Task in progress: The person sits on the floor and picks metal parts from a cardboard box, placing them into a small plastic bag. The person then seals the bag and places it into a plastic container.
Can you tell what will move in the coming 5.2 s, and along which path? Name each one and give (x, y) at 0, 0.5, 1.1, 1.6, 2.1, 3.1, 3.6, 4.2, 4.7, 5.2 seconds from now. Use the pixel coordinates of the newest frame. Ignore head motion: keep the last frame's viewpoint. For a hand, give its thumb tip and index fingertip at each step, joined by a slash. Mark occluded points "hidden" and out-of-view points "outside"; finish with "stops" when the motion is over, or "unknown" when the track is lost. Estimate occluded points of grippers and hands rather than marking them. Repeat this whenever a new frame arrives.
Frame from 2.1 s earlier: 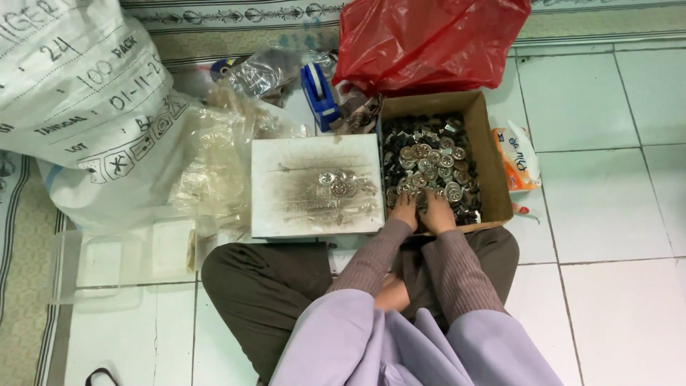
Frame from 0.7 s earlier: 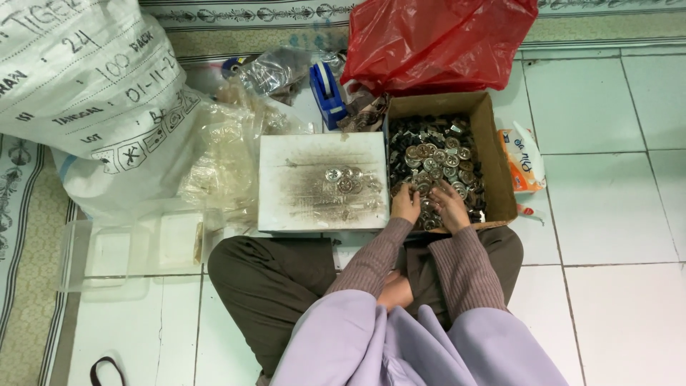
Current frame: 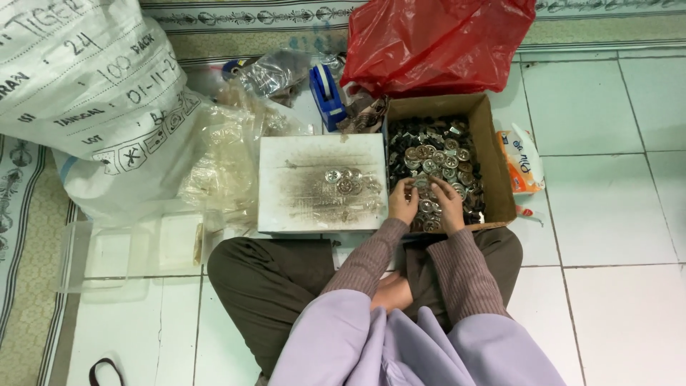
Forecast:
round silver metal parts: (421, 184) (351, 190) (334, 188) stops
left hand: (414, 186)/(412, 180) (352, 190)/(347, 193) (329, 192)/(315, 180) (331, 199)/(324, 186) (328, 196)/(323, 184) (420, 204)/(421, 179) (403, 211)/(404, 194) (423, 200)/(413, 182) (422, 194)/(420, 184) (411, 185)/(408, 180)
right hand: (430, 182)/(431, 175) (363, 190)/(362, 184) (338, 202)/(339, 186) (338, 202)/(340, 185) (338, 200)/(343, 182) (430, 192)/(441, 187) (416, 207)/(427, 189) (419, 188)/(428, 179) (427, 188)/(427, 184) (440, 181)/(440, 180)

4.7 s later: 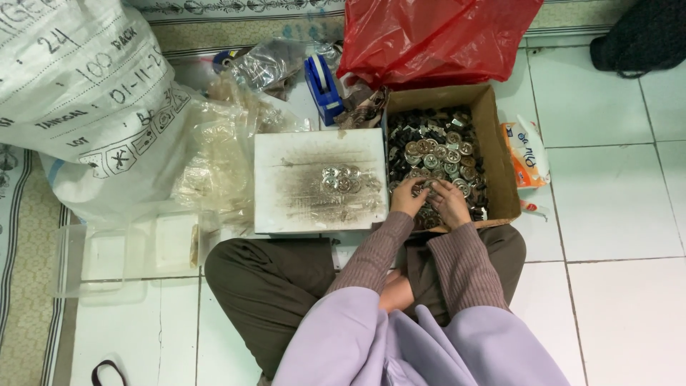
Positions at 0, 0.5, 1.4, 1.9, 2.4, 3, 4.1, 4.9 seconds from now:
round silver metal parts: (424, 188) (427, 183) (372, 190) (350, 194) stops
left hand: (427, 190)/(425, 179) (416, 180)/(412, 175) (370, 196)/(363, 188) (339, 206)/(329, 183) (338, 206)/(331, 185) (318, 192)/(310, 175) (405, 203)/(406, 192) (410, 180)/(404, 175)
right hand: (432, 183)/(432, 179) (445, 177)/(445, 175) (376, 190)/(376, 186) (348, 191)/(348, 187) (345, 203)/(345, 197) (402, 181)/(401, 174) (410, 207)/(417, 194) (431, 179)/(432, 168)

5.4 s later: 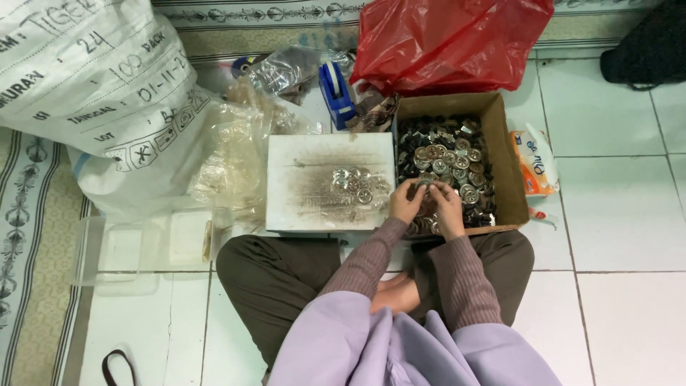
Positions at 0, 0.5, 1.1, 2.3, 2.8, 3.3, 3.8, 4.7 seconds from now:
round silver metal parts: (424, 187) (351, 194) stops
left hand: (425, 186)/(421, 181) (348, 199)/(342, 191) (346, 198)/(334, 182) (343, 195)/(334, 180) (417, 185)/(415, 166) (419, 232)/(423, 195) (416, 209)/(420, 208) (424, 195)/(419, 192)
right hand: (430, 185)/(427, 183) (360, 195)/(360, 181) (355, 199)/(358, 184) (352, 201)/(361, 183) (434, 174)/(439, 162) (425, 216)/(434, 194) (429, 215)/(432, 203) (433, 193)/(434, 191)

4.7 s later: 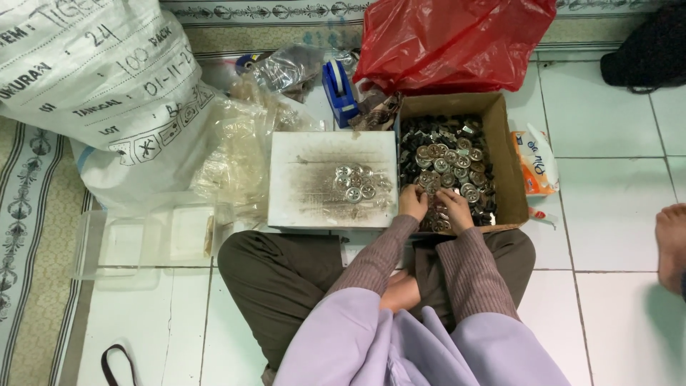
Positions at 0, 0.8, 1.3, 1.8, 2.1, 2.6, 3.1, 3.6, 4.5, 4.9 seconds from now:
round silver metal part: (421, 190) (341, 197) (320, 200) (328, 201) (333, 198) stops
round silver metal parts: hidden hidden hidden hidden hidden hidden hidden hidden (433, 190) (414, 187)
left hand: (425, 193)/(421, 190) (346, 193)/(349, 191) (328, 198)/(318, 186) (329, 196)/(327, 194) (341, 201)/(337, 199) (345, 203)/(341, 182) (390, 190)/(378, 160) (418, 228)/(425, 192) (428, 188)/(423, 181) (409, 182)/(407, 181)
right hand: (435, 191)/(436, 189) (406, 193)/(403, 179) (355, 198)/(353, 189) (343, 204)/(345, 181) (342, 204)/(345, 181) (351, 196)/(353, 175) (457, 175)/(462, 167) (425, 213)/(436, 193) (437, 188)/(437, 186) (430, 188)/(430, 181)

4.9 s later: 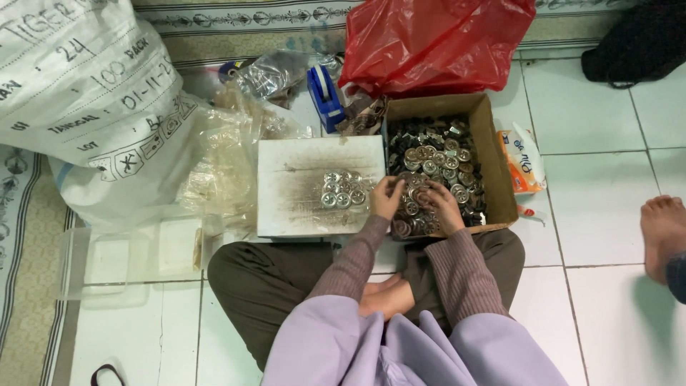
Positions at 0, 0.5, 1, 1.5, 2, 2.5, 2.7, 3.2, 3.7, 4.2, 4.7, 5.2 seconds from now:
small clear plastic bag: hidden hidden hidden hidden hidden (211, 185) (210, 185) (214, 190) (255, 204) (281, 200) (283, 201) (256, 200)
round silver metal parts: (411, 189) (332, 190) (335, 186) (333, 190) (333, 190) (333, 190) (333, 190) (333, 190) (333, 190) hidden hidden hidden
left hand: (405, 184)/(403, 183) (323, 188)/(317, 184) (333, 198)/(329, 179) (328, 196)/(321, 177) (236, 199)/(216, 189) (233, 212)/(217, 206) (231, 211)/(217, 207) (227, 200)/(223, 198) (258, 202)/(256, 207) (296, 213)/(310, 239) (295, 211)/(292, 209) (258, 209)/(256, 208)
right hand: (426, 190)/(426, 182) (335, 201)/(337, 183) (333, 204)/(336, 180) (328, 212)/(335, 181) (246, 214)/(243, 194) (226, 203)/(222, 192) (225, 203)/(224, 196) (235, 190)/(232, 180) (297, 203)/(291, 197) (307, 186)/(310, 190) (304, 203)/(303, 203) (318, 209)/(323, 195)

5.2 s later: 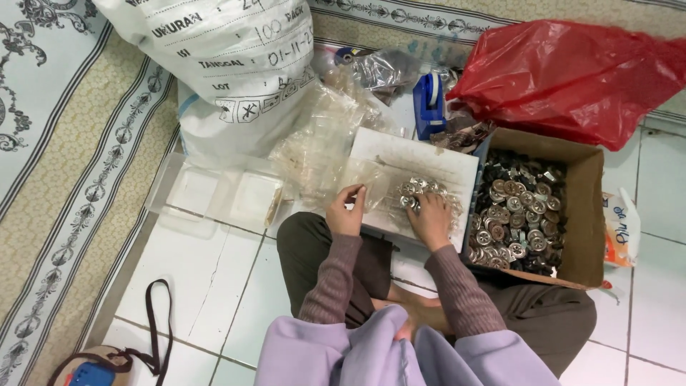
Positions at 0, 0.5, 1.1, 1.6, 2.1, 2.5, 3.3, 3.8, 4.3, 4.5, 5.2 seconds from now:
small clear plastic bag: (364, 180) (367, 183) (361, 176) (362, 181) (377, 180) (330, 171) (359, 191) (351, 173) (412, 185) (415, 191) (395, 179)
round silver metal part: (411, 199) (411, 188) (392, 193) (386, 194) hidden hidden (341, 199) hidden hidden hidden hidden
left hand: (365, 189)/(361, 188) (377, 196)/(374, 194) (380, 194)/(380, 190) (381, 194)/(382, 191) (352, 185)/(352, 182) (358, 173)/(355, 170) (397, 188)/(397, 185) (345, 172)/(347, 170) (408, 179)/(405, 175) (405, 181)/(404, 178) (376, 173)/(375, 171)
right hand: (406, 208)/(415, 196) (412, 190)/(420, 183) (383, 193)/(390, 193) (383, 197)/(386, 196) (414, 181)/(412, 171) (401, 197)/(412, 181) (398, 193)/(400, 186) (420, 180)/(425, 167) (415, 201)/(423, 184) (432, 189)/(439, 184) (419, 175)/(416, 168)

